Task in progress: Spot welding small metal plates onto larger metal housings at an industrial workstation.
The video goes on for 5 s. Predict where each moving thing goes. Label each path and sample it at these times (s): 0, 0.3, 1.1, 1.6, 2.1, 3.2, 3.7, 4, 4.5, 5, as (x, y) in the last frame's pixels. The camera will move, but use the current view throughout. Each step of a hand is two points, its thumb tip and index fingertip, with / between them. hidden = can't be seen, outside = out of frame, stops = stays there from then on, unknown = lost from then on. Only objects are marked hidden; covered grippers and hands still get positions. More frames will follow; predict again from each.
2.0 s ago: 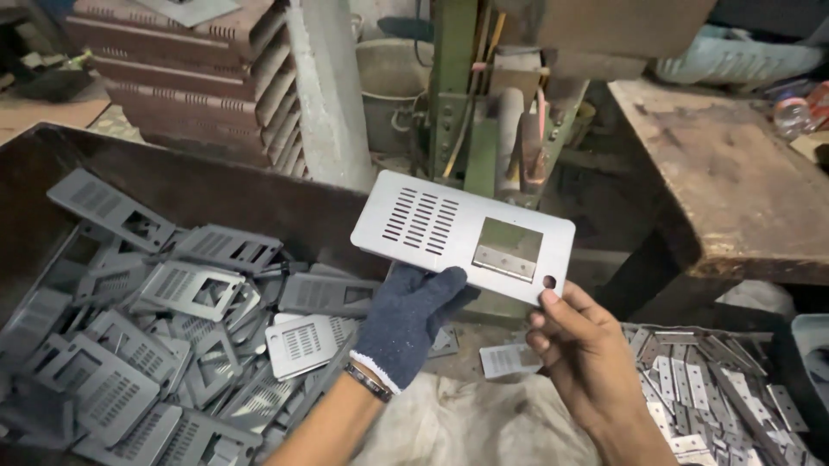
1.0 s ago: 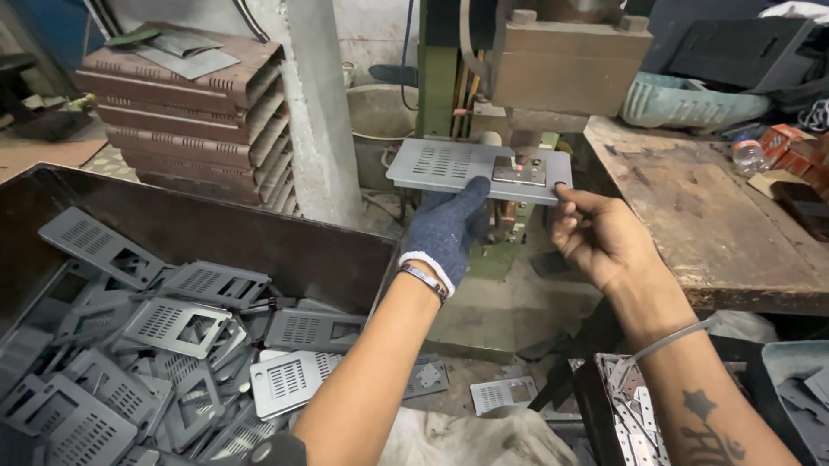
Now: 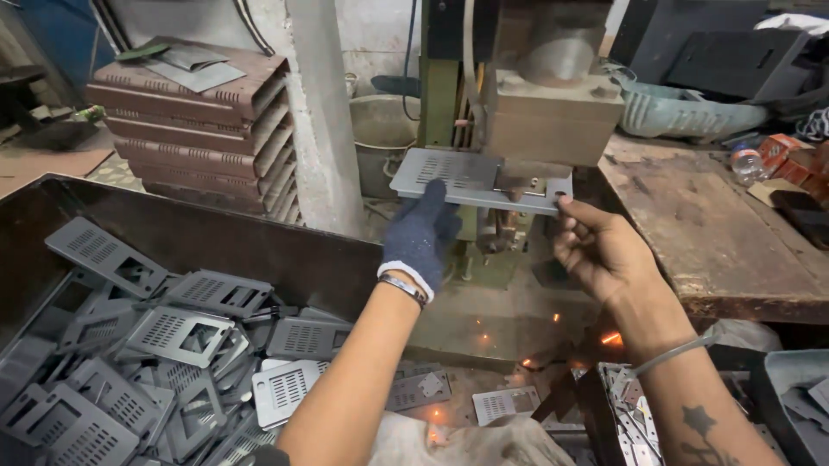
gray vented metal housing panel: (482, 181) (489, 180) (488, 182) (484, 183) (450, 186) (445, 328) (460, 316) (470, 307) (492, 288) (472, 287)
small notched metal plate: hidden hidden hidden hidden hidden hidden hidden outside (525, 332) (478, 322)
left hand: (437, 185)/(439, 183) (446, 185)/(446, 178) (452, 182)/(455, 176) (450, 185)/(452, 182) (415, 190)/(415, 191) (399, 308)/(405, 294) unknown
right hand: (568, 200)/(570, 208) (576, 202)/(578, 209) (582, 204)/(580, 211) (582, 205)/(580, 211) (546, 198)/(547, 206) outside outside outside (539, 339)/(548, 304) (484, 330)/(493, 301)

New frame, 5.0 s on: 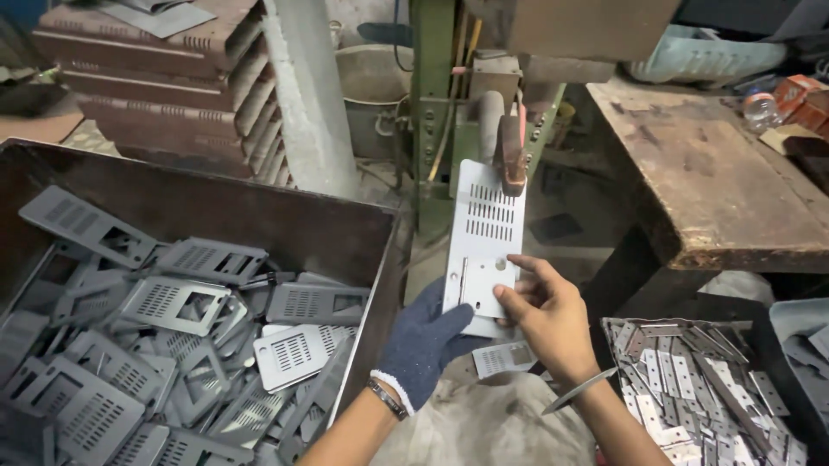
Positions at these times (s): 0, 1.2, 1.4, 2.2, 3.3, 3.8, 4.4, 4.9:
gray vented metal housing panel: (484, 249) (493, 263) (493, 264) (569, 265) (546, 167) (547, 153) (544, 151) (549, 141)
small notched metal plate: (490, 285) (494, 297) (494, 297) (568, 299) (555, 167) (554, 159) (551, 153) (556, 149)
left hand: (466, 309)/(476, 281) (465, 316)/(476, 298) (465, 317)/(477, 302) (529, 315)/(540, 297) (528, 184)/(535, 175) (527, 172)/(532, 167) (522, 175)/(527, 163) (518, 177)/(520, 153)
right hand: (497, 292)/(506, 262) (521, 277)/(521, 265) (522, 277)/(520, 264) (604, 284)/(601, 268) (582, 147)/(573, 150) (579, 139)/(578, 144) (581, 133)/(571, 137) (584, 129)/(582, 129)

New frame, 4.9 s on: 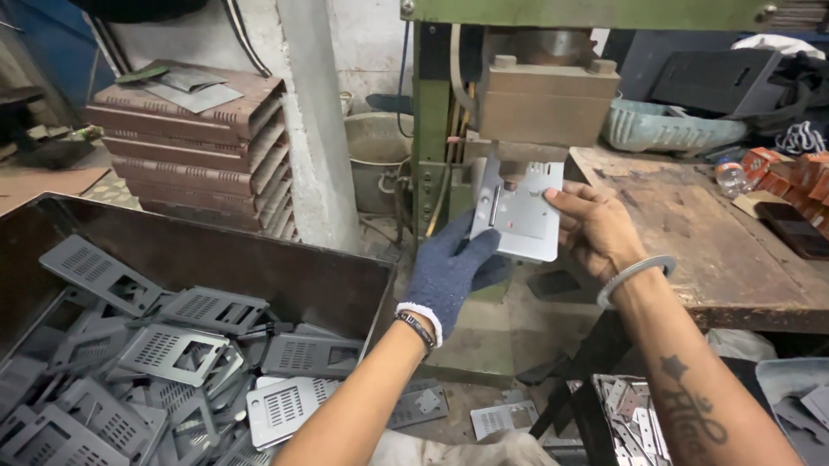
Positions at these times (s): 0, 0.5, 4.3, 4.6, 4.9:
gray vented metal housing panel: hidden hidden (407, 309) (419, 314) (426, 319)
small shiny metal hinge: hidden hidden (657, 379) (539, 317) (464, 348)
left hand: (490, 236)/(493, 215) (491, 225)/(493, 214) (389, 326)/(407, 304) (423, 343)/(430, 317) (435, 364)/(436, 341)
right hand: (550, 194)/(549, 193) (557, 196)/(557, 196) (667, 393)/(659, 385) (560, 342)/(545, 319) (486, 352)/(490, 331)

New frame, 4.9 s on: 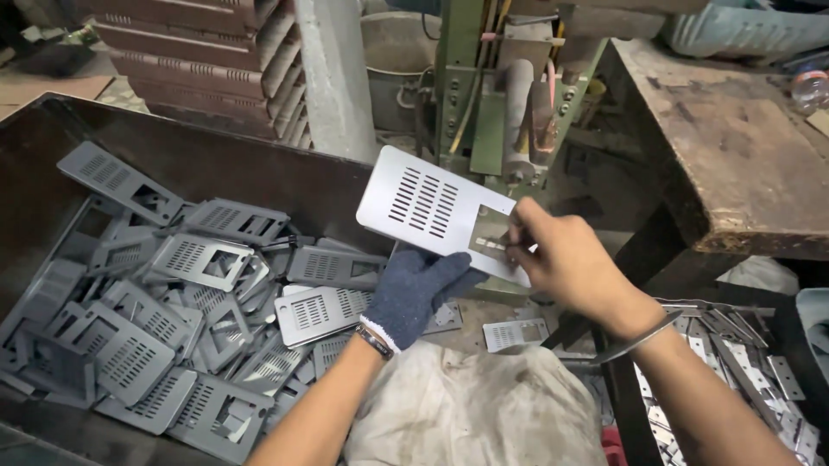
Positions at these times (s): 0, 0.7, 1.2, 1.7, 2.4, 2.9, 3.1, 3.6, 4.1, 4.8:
gray vented metal housing panel: (453, 215) (448, 207) (445, 211) (445, 211) (493, 138) (514, 93) (513, 95) (516, 95) (530, 95) (515, 90)
small shiny metal hinge: (492, 245) (488, 242) (483, 240) (485, 238) (542, 161) (562, 104) (559, 107) (563, 107) (580, 108) (561, 102)
left hand: (461, 259)/(462, 238) (453, 251)/(449, 227) (444, 249)/(444, 232) (438, 246)/(442, 237) (486, 167)/(490, 157) (517, 106)/(510, 93) (514, 110)/(503, 98) (463, 102)/(461, 100) (481, 99)/(479, 98) (478, 94)/(477, 87)
right hand: (514, 249)/(522, 227) (501, 254)/(514, 230) (519, 262)/(509, 253) (520, 261)/(513, 252) (604, 182)/(598, 184) (616, 112)/(616, 118) (614, 116)/(616, 122) (619, 116)/(617, 121) (634, 120)/(632, 128) (623, 120)/(627, 133)

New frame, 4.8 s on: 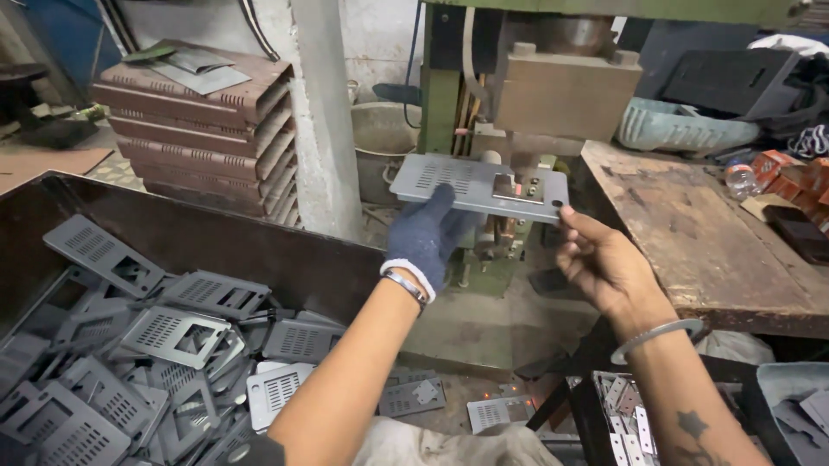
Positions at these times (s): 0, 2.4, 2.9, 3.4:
gray vented metal housing panel: (479, 188) hidden (491, 322) (451, 306)
small shiny metal hinge: (518, 198) hidden (471, 339) (435, 329)
small notched metal plate: hidden outside outside (586, 323)
right hand: (571, 214)/(576, 224) outside outside (602, 350)/(598, 319)

